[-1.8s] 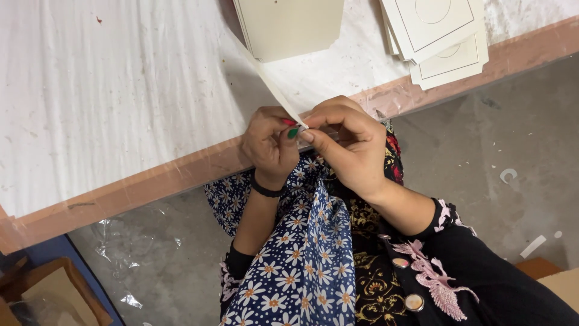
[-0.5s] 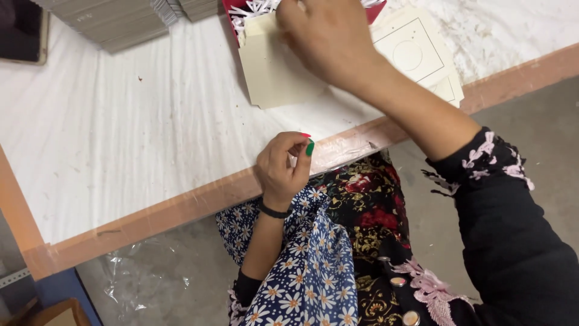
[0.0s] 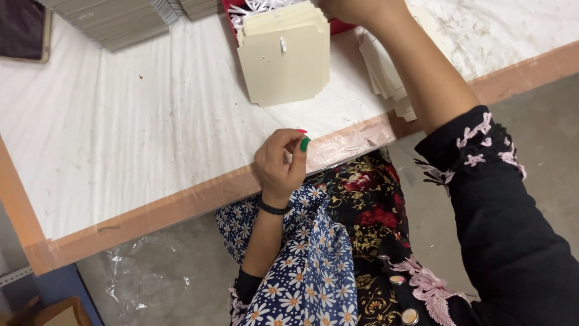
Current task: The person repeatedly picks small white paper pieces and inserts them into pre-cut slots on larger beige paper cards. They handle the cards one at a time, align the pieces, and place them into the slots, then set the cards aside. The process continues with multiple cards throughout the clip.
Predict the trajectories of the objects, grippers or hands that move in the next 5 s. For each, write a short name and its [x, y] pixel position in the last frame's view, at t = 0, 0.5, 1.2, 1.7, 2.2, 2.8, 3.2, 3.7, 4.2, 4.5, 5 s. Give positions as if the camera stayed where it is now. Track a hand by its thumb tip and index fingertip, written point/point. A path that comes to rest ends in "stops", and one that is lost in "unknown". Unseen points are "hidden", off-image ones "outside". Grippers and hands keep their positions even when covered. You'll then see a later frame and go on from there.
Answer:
beige paper card: [385, 63] [385, 63] [385, 63] [385, 63] [385, 63] [385, 63] [385, 63] [478, 53] [494, 57] [457, 68] [306, 133]
small white paper strip: hidden hidden [316, 141] [315, 146] [310, 142] [312, 141] [304, 146] hidden hidden hidden [358, 108]
left hand: [304, 136]/[300, 133] [303, 136]/[299, 132] [321, 142]/[313, 128] [312, 145]/[310, 135] [308, 143]/[305, 135] [309, 145]/[308, 135] [303, 147]/[301, 141] [292, 155]/[298, 136] [305, 147]/[303, 132] [314, 142]/[314, 123] [298, 132]/[286, 108]

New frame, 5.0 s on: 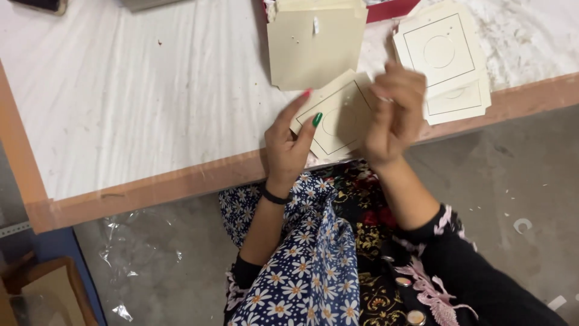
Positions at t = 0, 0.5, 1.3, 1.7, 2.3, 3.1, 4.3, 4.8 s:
beige paper card: [339, 116] [338, 107] [338, 105] [343, 106] [339, 102] [300, 102] [320, 103] [340, 116]
small white paper strip: [385, 99] [325, 122] [328, 122] [334, 114] [346, 130] [317, 147] [311, 135] [324, 143]
left hand: [314, 121]/[304, 95] [316, 125]/[315, 114] [314, 122]/[309, 109] [313, 125]/[313, 114] [336, 143]/[339, 139] [312, 140]/[303, 137] [301, 133]/[299, 130] [309, 135]/[305, 132]
right hand: [362, 97]/[361, 94] [335, 122]/[333, 120] [331, 126]/[332, 120] [340, 119]/[342, 120] [351, 131]/[352, 127] [322, 148]/[323, 140] [320, 138]/[319, 138] [324, 146]/[332, 136]

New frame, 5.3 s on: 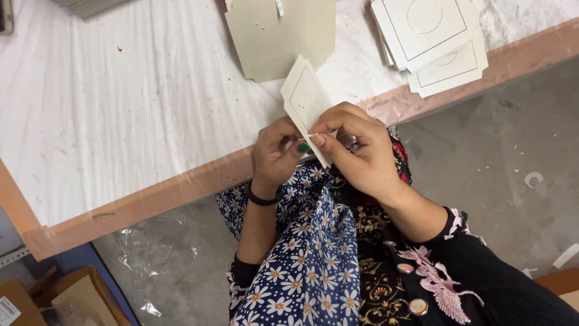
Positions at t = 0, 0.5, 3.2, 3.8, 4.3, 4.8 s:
beige paper card: [308, 104] [299, 114] [292, 48] stops
small white paper strip: [308, 136] hidden [289, 24] stops
small white paper strip: hidden hidden hidden [312, 110] [311, 128] [307, 133]
left hand: [305, 143]/[305, 135] [308, 147]/[308, 137] [305, 132]/[308, 130] [318, 135]/[314, 128] [313, 135]/[309, 130] [300, 131]/[280, 107]
right hand: [318, 138]/[316, 135] [315, 153]/[316, 139] unknown

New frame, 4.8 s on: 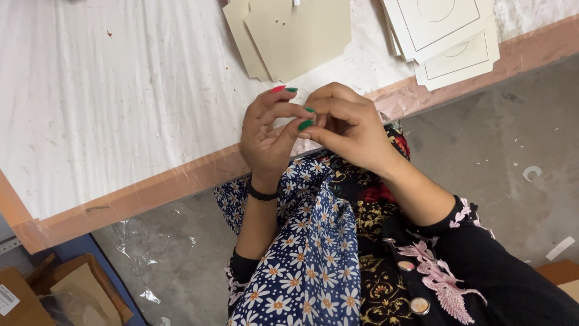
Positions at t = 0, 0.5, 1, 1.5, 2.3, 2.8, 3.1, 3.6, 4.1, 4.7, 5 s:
beige paper card: [436, 13] [436, 13] [436, 13] [436, 13] [436, 13] [405, 53] [387, 76] [359, 113] [328, 105] [331, 100] [322, 108]
small white paper strip: [312, 121] [303, 131] [303, 115] [300, 113] [305, 112] hidden hidden hidden [314, 118] [309, 122] [325, 108]
left hand: [304, 119]/[283, 93] [303, 124]/[271, 85] [299, 118]/[268, 85] [293, 115]/[268, 86] [300, 115]/[274, 85] [288, 111]/[275, 91] [284, 111]/[276, 95] [323, 127]/[304, 82] [303, 116]/[302, 106] [302, 116]/[297, 111] [306, 115]/[286, 91]
right hand: [307, 130]/[305, 112] [303, 128]/[304, 109] [305, 118]/[306, 111] [302, 119]/[300, 112] [308, 116]/[302, 111] unknown

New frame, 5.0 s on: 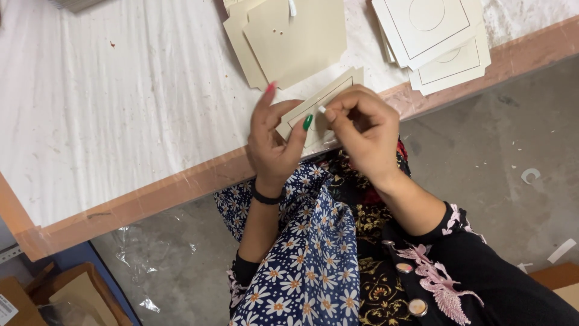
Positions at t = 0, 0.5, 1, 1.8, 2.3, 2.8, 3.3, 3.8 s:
beige paper card: [318, 109] [328, 107] [306, 90] [275, 95] [287, 97] [302, 92] [275, 95] [273, 97]
small white paper strip: [322, 110] [324, 105] [339, 128] [302, 142] [296, 138] [290, 132] [303, 141] [303, 143]
left hand: [304, 117]/[284, 94] [307, 121]/[307, 111] [333, 145]/[333, 142] [295, 133]/[284, 130] [287, 135]/[277, 128] [277, 136]/[277, 120] [298, 142]/[287, 137] [293, 140]/[288, 136]
right hand: [328, 113]/[326, 113] [334, 108]/[332, 109] [350, 131]/[345, 124] [308, 144]/[308, 135] [305, 147]/[302, 134] [303, 133]/[300, 130] [299, 154]/[304, 140] [303, 151]/[309, 142]

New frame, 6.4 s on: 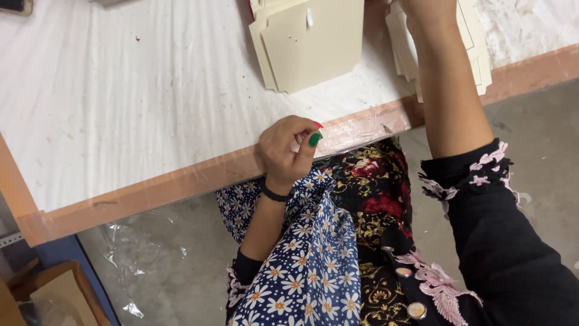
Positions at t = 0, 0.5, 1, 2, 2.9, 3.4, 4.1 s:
small white paper strip: hidden hidden [384, 7] [328, 113] [333, 113] [328, 120] [310, 124]
left hand: [317, 128]/[315, 126] [317, 128]/[315, 126] [317, 126]/[313, 124] [318, 121]/[322, 126] [324, 126]/[319, 123] [324, 125]/[325, 116] [306, 121]/[303, 117]

